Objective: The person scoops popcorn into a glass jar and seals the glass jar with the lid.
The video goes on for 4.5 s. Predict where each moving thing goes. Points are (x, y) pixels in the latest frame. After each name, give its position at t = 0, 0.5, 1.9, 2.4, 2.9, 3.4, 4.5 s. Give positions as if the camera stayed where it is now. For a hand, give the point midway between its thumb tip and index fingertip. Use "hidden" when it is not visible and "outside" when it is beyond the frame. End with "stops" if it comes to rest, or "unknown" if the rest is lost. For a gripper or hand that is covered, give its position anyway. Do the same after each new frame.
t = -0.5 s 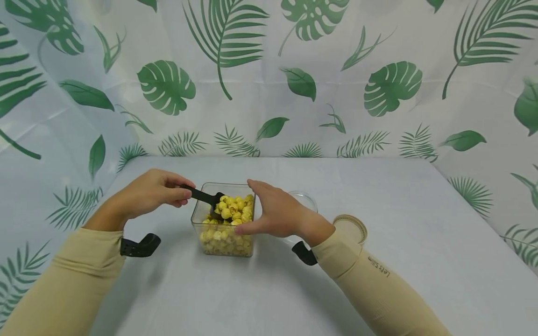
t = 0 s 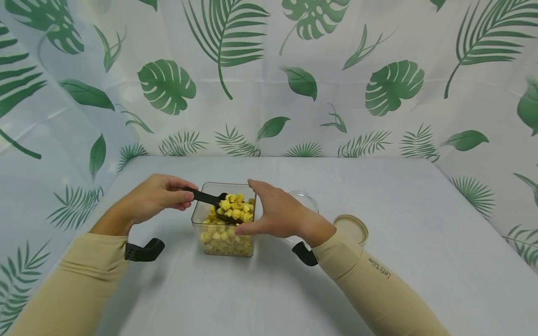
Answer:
black plastic scoop: (219, 203) (217, 201) (210, 189) (227, 181) (251, 181) (263, 186) (266, 187)
left hand: (205, 192) (202, 192) (190, 183) (207, 174) (230, 170) (246, 172) (250, 174)

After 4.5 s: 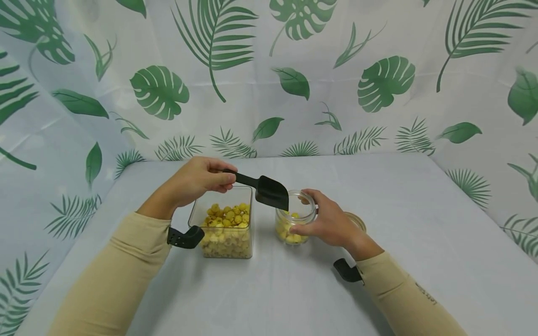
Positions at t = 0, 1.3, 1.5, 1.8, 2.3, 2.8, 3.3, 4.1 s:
black plastic scoop: (261, 188) (228, 185) (217, 183) (206, 185) (191, 192) (195, 197) (205, 208) (212, 211)
left hand: (245, 175) (206, 176) (195, 174) (184, 173) (176, 170) (192, 169) (204, 187) (203, 200)
right hand: (304, 209) (297, 198) (284, 200) (258, 200) (248, 204) stops

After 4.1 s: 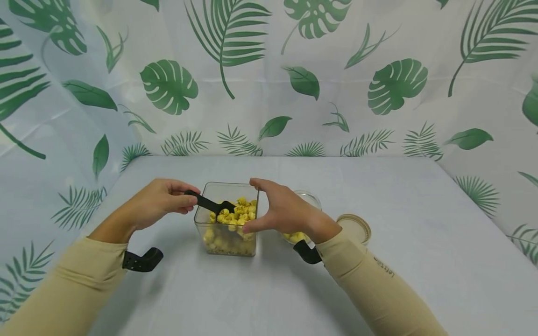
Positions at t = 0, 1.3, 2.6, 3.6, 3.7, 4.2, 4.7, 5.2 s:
black plastic scoop: (218, 208) (214, 202) (219, 202) (218, 201) (218, 201) (221, 200) (217, 199) (214, 195)
left hand: (209, 196) (196, 195) (200, 196) (198, 197) (199, 197) (202, 196) (199, 196) (194, 191)

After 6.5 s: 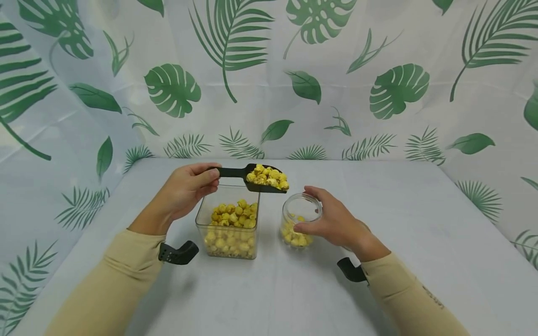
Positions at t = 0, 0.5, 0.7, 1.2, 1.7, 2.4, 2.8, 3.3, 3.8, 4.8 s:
black plastic scoop: (253, 176) (263, 181) (266, 184) (269, 187) (269, 190) (268, 191) (268, 190) (263, 192) (230, 189) (201, 189)
left hand: (229, 170) (239, 172) (244, 174) (248, 176) (250, 179) (250, 178) (250, 178) (243, 179) (207, 177) (190, 171)
right hand: (308, 206) (307, 206) (308, 206) (307, 206) (308, 206) (308, 207) (308, 207) (308, 207) (302, 202) (257, 203)

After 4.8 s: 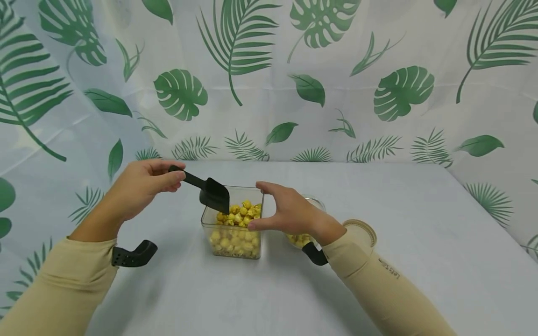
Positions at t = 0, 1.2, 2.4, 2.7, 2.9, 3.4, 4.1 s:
black plastic scoop: (207, 189) (233, 204) (235, 206) (234, 206) (234, 204) (233, 203) (231, 199)
left hand: (196, 172) (233, 188) (231, 187) (228, 186) (224, 185) (221, 188) (214, 188)

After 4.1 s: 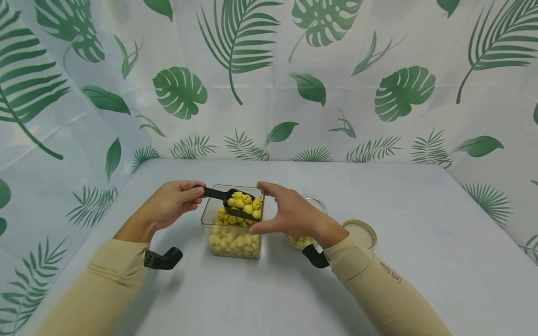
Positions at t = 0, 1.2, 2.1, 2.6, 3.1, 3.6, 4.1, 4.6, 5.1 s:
black plastic scoop: (231, 199) (231, 195) (225, 195) (223, 190) (233, 184) (250, 180) (259, 181) (271, 184) (276, 189)
left hand: (214, 187) (213, 187) (206, 188) (204, 183) (214, 176) (228, 172) (237, 172) (251, 172) (258, 174)

